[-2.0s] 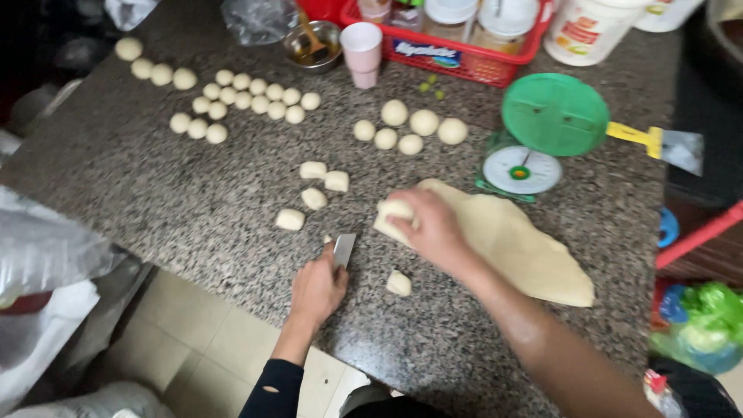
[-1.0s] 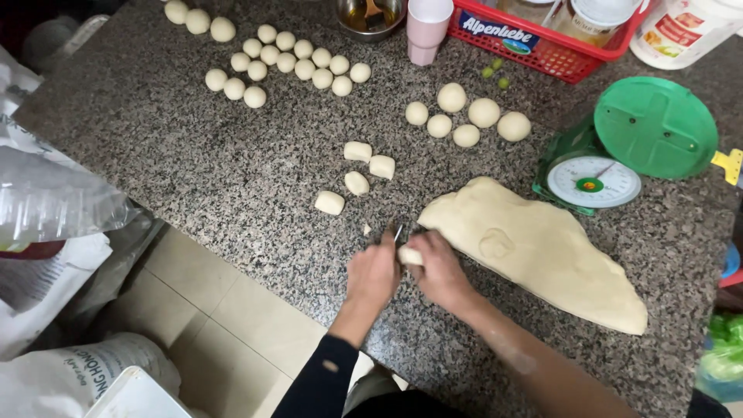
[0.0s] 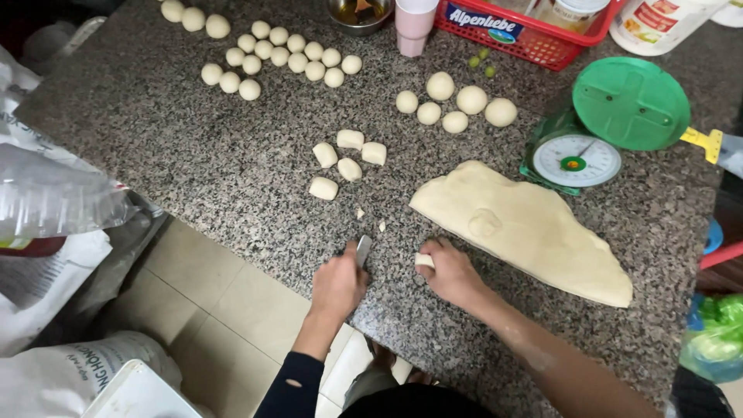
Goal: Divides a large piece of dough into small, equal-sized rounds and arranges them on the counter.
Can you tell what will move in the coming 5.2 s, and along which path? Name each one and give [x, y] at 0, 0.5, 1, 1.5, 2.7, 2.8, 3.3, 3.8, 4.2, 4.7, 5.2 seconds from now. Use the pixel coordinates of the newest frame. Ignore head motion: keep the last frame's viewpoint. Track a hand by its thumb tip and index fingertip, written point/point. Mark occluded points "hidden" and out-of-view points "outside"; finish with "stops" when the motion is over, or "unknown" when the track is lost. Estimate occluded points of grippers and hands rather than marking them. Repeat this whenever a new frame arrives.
white plastic dough scraper: [363, 250] [328, 243] [295, 232] [402, 209] [650, 299] [643, 300] [645, 308] [636, 289] [610, 281] [579, 271] [548, 262]
small rounded dough lump: [425, 261] [366, 226] [333, 237] [377, 247] stops
long dough strip: hidden hidden hidden hidden hidden hidden hidden [572, 294] [572, 297] [569, 302] [531, 285]
left hand: [359, 272]/[352, 249] [330, 261]/[313, 235] [293, 251]/[281, 225] [404, 214]/[398, 203] [626, 298]/[654, 290] [617, 298]/[636, 292] [623, 307]/[641, 302] [620, 284]/[637, 275] [553, 281]/[577, 281] [561, 292]/[581, 287] [532, 250]/[551, 254]
right hand: [420, 267]/[424, 257] [366, 225]/[367, 217] [335, 244]/[333, 238] [473, 229]/[484, 218] [597, 302]/[630, 303] [597, 304]/[630, 302] [599, 308]/[632, 306] [590, 305]/[627, 307] [558, 290]/[594, 300] [553, 299]/[591, 303] [525, 286]/[556, 291]

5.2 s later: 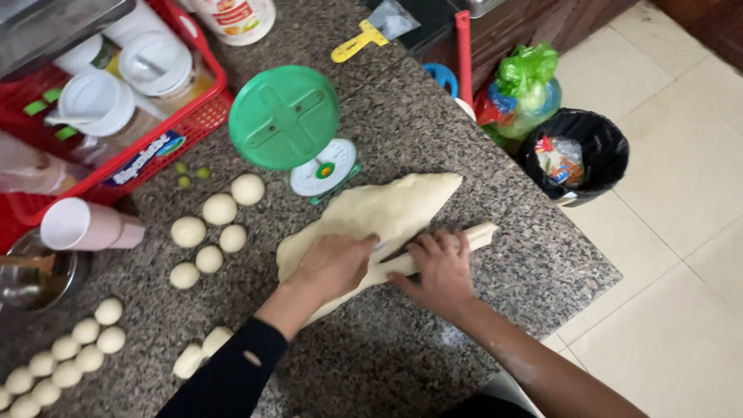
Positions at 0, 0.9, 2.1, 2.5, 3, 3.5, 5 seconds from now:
white plastic dough scraper: [378, 247] hidden [339, 276] [273, 330] [292, 317] [357, 349] [294, 372]
long dough strip: [395, 267] [394, 274] [414, 270] [397, 274] [393, 262] [398, 252] [423, 273]
left hand: [360, 257]/[374, 239] [381, 253]/[380, 252] [331, 287]/[327, 278] [278, 324]/[274, 316] [300, 323]/[291, 315] [364, 335]/[346, 320] [313, 403]/[296, 380]
right hand: [391, 276]/[411, 245] [379, 285]/[396, 259] [351, 335]/[351, 295] [383, 333]/[360, 306] [368, 332]/[341, 302] [418, 265]/[397, 230] [343, 357]/[323, 335]

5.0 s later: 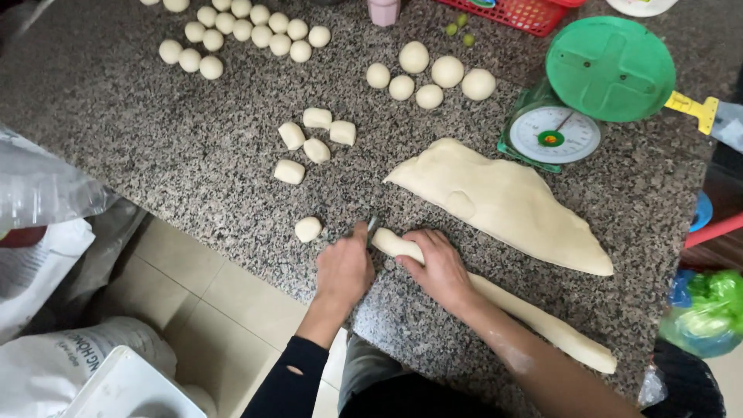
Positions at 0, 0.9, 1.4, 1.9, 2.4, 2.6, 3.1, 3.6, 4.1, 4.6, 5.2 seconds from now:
white plastic dough scraper: [371, 225] [407, 237] [380, 223] [454, 194] [452, 198] [418, 199] [302, 217] [322, 213] [322, 209] [322, 237] [405, 233]
long dough strip: [493, 295] [502, 304] [498, 291] [498, 291] [498, 291] [498, 291] [498, 291] [498, 291] [498, 291] [503, 293] [510, 296]
small dough piece: hidden [378, 237] [430, 206] [611, 100] [613, 96] [612, 96] [380, 197] [350, 239] [354, 228] [269, 148] [269, 148]
left hand: [359, 254]/[365, 230] [392, 261]/[397, 233] [374, 246]/[369, 222] [445, 215]/[445, 183] [443, 217]/[442, 188] [413, 217]/[403, 185] [304, 237]/[287, 210] [323, 232]/[311, 212] [322, 230]/[310, 204] [325, 262]/[308, 231] [401, 256]/[395, 235]
right hand: [400, 260]/[407, 234] [408, 266]/[404, 241] [422, 218]/[426, 194] [602, 114]/[635, 71] [622, 102]/[660, 69] [602, 108]/[630, 84] [378, 194]/[372, 182] [345, 244]/[340, 228] [340, 235]/[341, 213] [266, 124]/[279, 91] [428, 270]/[435, 243]

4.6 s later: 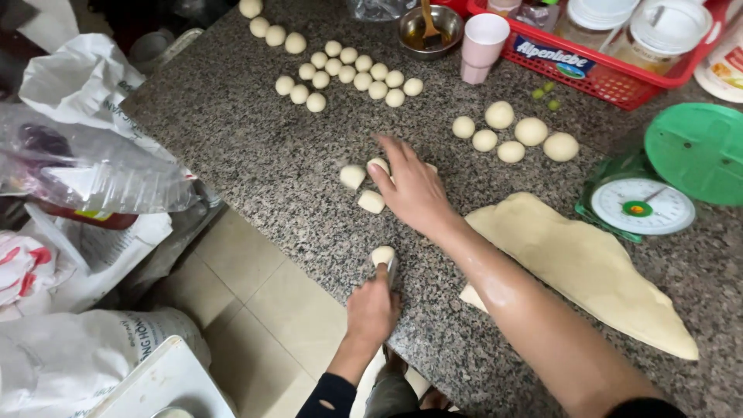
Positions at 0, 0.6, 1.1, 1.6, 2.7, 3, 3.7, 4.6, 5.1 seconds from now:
white plastic dough scraper: [391, 272] [474, 282] [501, 302] [490, 316] [531, 267] [531, 264] [437, 277] [513, 295] [543, 313]
long dough strip: [565, 364] [573, 369] [568, 366] [593, 382] [581, 376] [581, 376] [581, 376] [595, 377] [592, 376]
small dough piece: hidden hidden [496, 292] [496, 292] [724, 195] [715, 189] [560, 139] [433, 200] [433, 200]
left hand: [391, 296]/[379, 264] [468, 305]/[464, 282] [489, 328]/[489, 300] [464, 327]/[476, 306] [515, 288]/[517, 260] [514, 287]/[516, 259] [428, 300]/[428, 268] [505, 332]/[500, 294] [527, 338]/[521, 310]
right hand: [372, 164]/[386, 137] [493, 324]/[504, 298] [504, 322]/[502, 299] [501, 316]/[504, 297] [721, 207]/outside outside [557, 154]/[580, 126] [523, 344]/[532, 308] [533, 335]/[537, 322]

